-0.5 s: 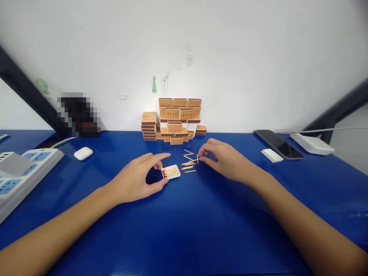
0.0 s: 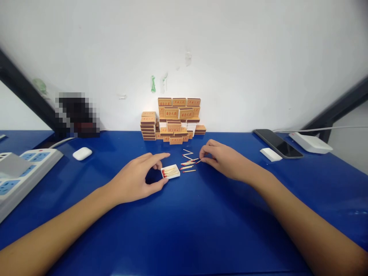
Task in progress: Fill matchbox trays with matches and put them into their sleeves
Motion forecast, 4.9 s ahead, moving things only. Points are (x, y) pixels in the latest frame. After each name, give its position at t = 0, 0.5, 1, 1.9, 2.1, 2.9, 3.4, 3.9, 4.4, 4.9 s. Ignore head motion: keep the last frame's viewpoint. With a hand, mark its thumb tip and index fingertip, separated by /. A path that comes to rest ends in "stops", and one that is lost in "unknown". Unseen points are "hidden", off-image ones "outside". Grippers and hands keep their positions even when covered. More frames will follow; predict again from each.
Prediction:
right hand: (203, 158)/(202, 161) (192, 168)/(194, 173) (198, 159)/(198, 162) (188, 158)/(192, 161) (191, 154)/(194, 157) (192, 168)/(193, 170) (191, 157)/(191, 159) (193, 154)/(194, 158) (193, 162)/(192, 166) (195, 160)/(193, 163)

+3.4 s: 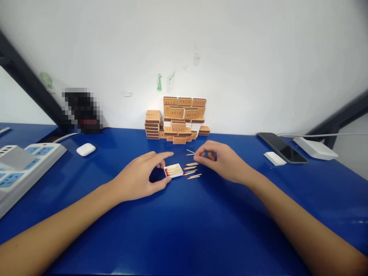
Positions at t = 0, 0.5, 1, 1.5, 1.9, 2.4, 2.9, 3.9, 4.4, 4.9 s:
right hand: (196, 157)/(195, 159) (197, 154)/(198, 158) (197, 162)/(195, 166) (199, 160)/(197, 163) (202, 160)/(199, 162) (201, 161)/(200, 162) (202, 166)/(200, 167) (197, 160)/(196, 163) (198, 159)/(193, 157) (192, 157)/(192, 161)

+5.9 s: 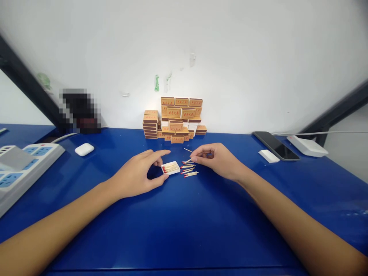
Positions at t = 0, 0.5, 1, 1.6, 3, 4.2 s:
white matchbox tray: (171, 168) (171, 169) (171, 169) (172, 170) (174, 173) (176, 176)
bunch of red-tipped matches: (189, 168) (188, 168) (188, 173) (193, 175) (201, 165) (177, 174)
left hand: (166, 174)/(172, 153) (166, 175)/(172, 153) (166, 175)/(173, 153) (167, 176)/(174, 155) (168, 179)/(177, 157) (170, 182)/(178, 157)
right hand: (191, 159)/(191, 160) (188, 176)/(185, 160) (188, 172)/(194, 175) (194, 174)/(197, 179) (207, 164)/(207, 171) (181, 172)/(182, 175)

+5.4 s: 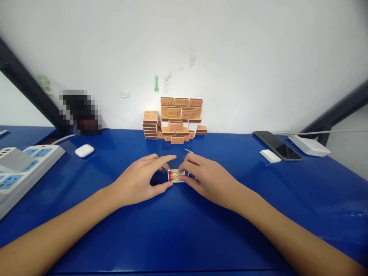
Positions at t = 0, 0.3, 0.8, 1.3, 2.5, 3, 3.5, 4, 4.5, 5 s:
white matchbox tray: (177, 176) (178, 176) (175, 170) (173, 168) (170, 159) (171, 162) (172, 164) (172, 164) (182, 183) (180, 180)
bunch of red-tipped matches: (177, 175) (178, 176) (175, 170) (173, 168) (170, 159) (171, 162) (172, 164) (172, 164) (181, 183) (180, 180)
small bunch of red-tipped matches: (193, 178) (193, 178) (193, 178) (194, 178) (192, 176) (190, 180) (192, 183) (194, 186) (182, 180) (180, 179)
left hand: (171, 182)/(177, 157) (172, 183)/(179, 158) (168, 177)/(175, 153) (166, 174)/(172, 151) (165, 165)/(164, 143) (166, 168)/(167, 145) (167, 170)/(169, 146) (167, 171)/(170, 147) (175, 189)/(183, 162) (175, 186)/(182, 160)
right hand: (182, 176)/(181, 176) (182, 175)/(184, 177) (193, 169)/(188, 168) (200, 170)/(200, 171) (193, 167)/(193, 173) (192, 178)/(196, 181) (196, 183)/(201, 186) (197, 188)/(202, 190) (188, 178)/(189, 181) (184, 180)/(186, 182)

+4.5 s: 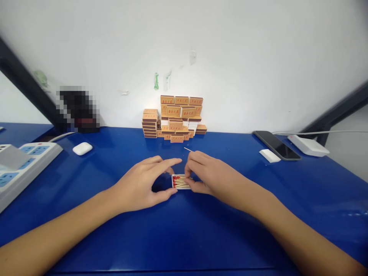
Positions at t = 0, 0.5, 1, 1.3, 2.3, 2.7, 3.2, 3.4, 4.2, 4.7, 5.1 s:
white matchbox tray: (181, 182) (180, 179) (178, 178) (175, 172) (172, 168) (172, 167) (168, 162) (169, 160) (167, 153) (172, 164) (176, 171)
orange matchbox sleeve: (201, 127) (201, 127) (201, 127) (201, 127) (201, 127) (201, 127) (208, 127) (189, 143) (185, 146) (185, 147) (174, 160)
bunch of red-tipped matches: (181, 182) (179, 179) (178, 178) (175, 172) (173, 168) (172, 167) (169, 162) (170, 160) (168, 153) (172, 164) (174, 163)
small bunch of red-tipped matches: (181, 179) (180, 178) (178, 177) (175, 171) hidden hidden hidden hidden hidden hidden hidden
left hand: (174, 188)/(182, 161) (174, 185)/(181, 159) (171, 184)/(179, 160) (168, 178)/(174, 154) (166, 174)/(171, 150) (165, 172)/(170, 149) (163, 169)/(166, 146) (163, 167)/(165, 143) (163, 161)/(160, 140) (167, 169)/(166, 148) (169, 170)/(170, 153)
right hand: (187, 177)/(188, 180) (183, 179)/(186, 181) (188, 171)/(187, 173) (251, 145)/(258, 145) (246, 147)/(250, 148) (208, 128)/(212, 135) (211, 125)/(215, 133) (196, 140)/(198, 147) (193, 143)/(192, 151) (192, 143)/(193, 153) (180, 155)/(186, 167)

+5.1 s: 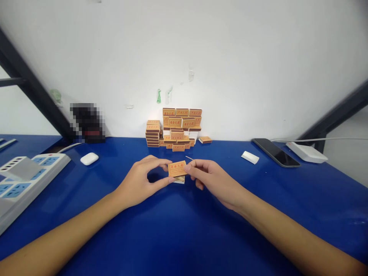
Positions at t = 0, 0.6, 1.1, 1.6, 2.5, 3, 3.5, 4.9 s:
white matchbox tray: (179, 179) (181, 172) (186, 168) (186, 167) (186, 164) (185, 163) (183, 169) hidden
orange matchbox sleeve: (178, 169) (167, 161) (169, 167) (171, 167) (169, 165) (170, 164) (175, 168) (151, 124)
bunch of red-tipped matches: (178, 172) (181, 172) (186, 168) (186, 167) (185, 164) (185, 163) hidden hidden
left hand: (173, 178)/(173, 162) (164, 168)/(163, 156) (165, 172)/(166, 159) (166, 173)/(167, 160) (166, 171)/(166, 160) (168, 171)/(168, 160) (172, 174)/(173, 162) (147, 126)/(145, 122)
right hand: (183, 165)/(189, 176) (187, 178)/(186, 170) (193, 174)/(189, 165) (192, 172)/(190, 163) (192, 170)/(190, 160) (189, 170)/(188, 159) (181, 177)/(181, 164) (191, 170)/(184, 168)

